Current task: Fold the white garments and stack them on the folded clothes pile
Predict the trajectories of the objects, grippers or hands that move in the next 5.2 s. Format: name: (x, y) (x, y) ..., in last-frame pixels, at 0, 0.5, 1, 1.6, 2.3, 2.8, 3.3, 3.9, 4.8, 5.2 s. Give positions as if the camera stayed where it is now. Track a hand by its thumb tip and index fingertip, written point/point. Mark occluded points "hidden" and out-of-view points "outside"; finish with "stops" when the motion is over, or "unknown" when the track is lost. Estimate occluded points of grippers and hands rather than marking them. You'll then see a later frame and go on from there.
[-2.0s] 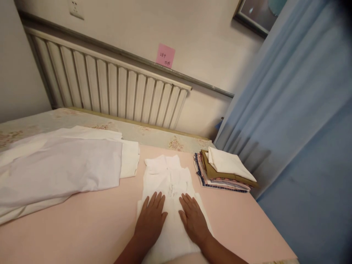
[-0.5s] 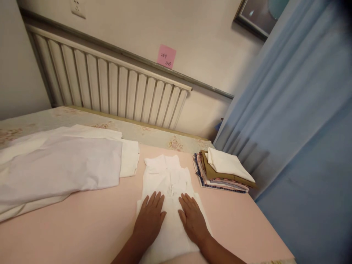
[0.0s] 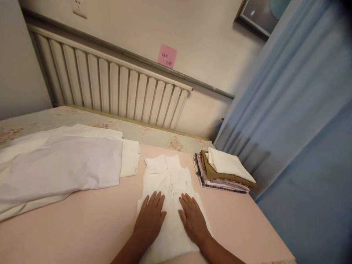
left hand: (162, 210)/(166, 196) (162, 210)/(166, 196) (162, 210)/(165, 196) (163, 211)/(165, 197) (162, 211)/(165, 196) (168, 210)/(169, 196) (178, 220)/(179, 204) (168, 253)/(172, 227) (132, 244)/(149, 226) (141, 220)/(153, 208)
right hand: (182, 210)/(179, 198) (182, 210)/(179, 198) (181, 211)/(177, 199) (174, 218)/(168, 202) (188, 210)/(185, 196) (189, 209)/(187, 197) (186, 223)/(183, 208) (198, 251)/(195, 225) (207, 231)/(200, 218) (202, 217)/(195, 208)

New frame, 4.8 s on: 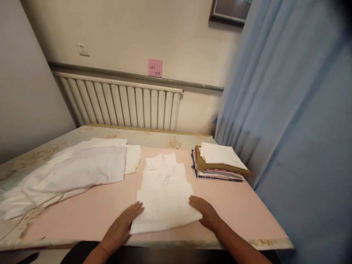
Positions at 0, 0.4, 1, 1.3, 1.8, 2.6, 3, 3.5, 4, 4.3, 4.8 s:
white garment: (166, 194) (166, 194) (165, 189) (166, 201) (165, 200) (165, 188) (165, 196) stops
left hand: (132, 221)/(144, 208) (140, 205)/(148, 195) (140, 196)/(148, 190) (137, 207)/(144, 202) (138, 203)/(140, 205) (139, 191)/(141, 190) (138, 200)/(137, 195) (169, 194)/(169, 185) stops
right hand: (195, 213)/(189, 203) (191, 202)/(185, 195) (188, 190)/(184, 187) (191, 202)/(187, 199) (194, 198)/(192, 201) (192, 187)/(190, 190) (193, 195)/(193, 197) (193, 195)/(192, 197) (193, 195)/(193, 197) (195, 195)/(193, 195) (171, 191)/(167, 185)

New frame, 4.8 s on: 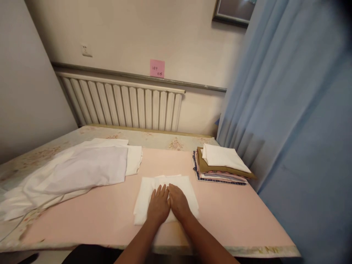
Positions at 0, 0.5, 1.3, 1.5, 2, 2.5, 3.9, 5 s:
left hand: (169, 198)/(169, 188) (167, 197)/(168, 188) (158, 190)/(155, 181) stops

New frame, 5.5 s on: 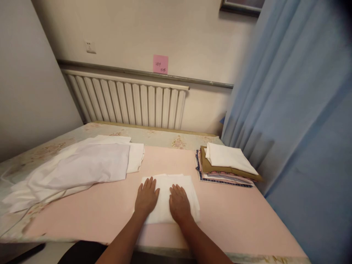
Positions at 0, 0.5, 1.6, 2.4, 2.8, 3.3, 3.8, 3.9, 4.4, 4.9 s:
left hand: (157, 189)/(156, 180) (157, 189)/(156, 180) (157, 189)/(156, 180) (157, 189)/(156, 180) (156, 191)/(156, 182) (154, 192)/(155, 183) (151, 189)/(153, 183) (155, 191)/(158, 185) (169, 212)/(172, 198) (162, 201)/(163, 189)
right hand: (172, 195)/(170, 188) (172, 195)/(170, 188) (173, 196)/(171, 187) (181, 196)/(180, 187) stops

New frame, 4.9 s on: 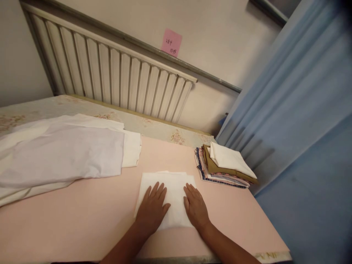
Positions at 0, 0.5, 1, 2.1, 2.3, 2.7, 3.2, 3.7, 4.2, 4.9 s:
left hand: (167, 203)/(167, 189) (159, 195)/(159, 182) stops

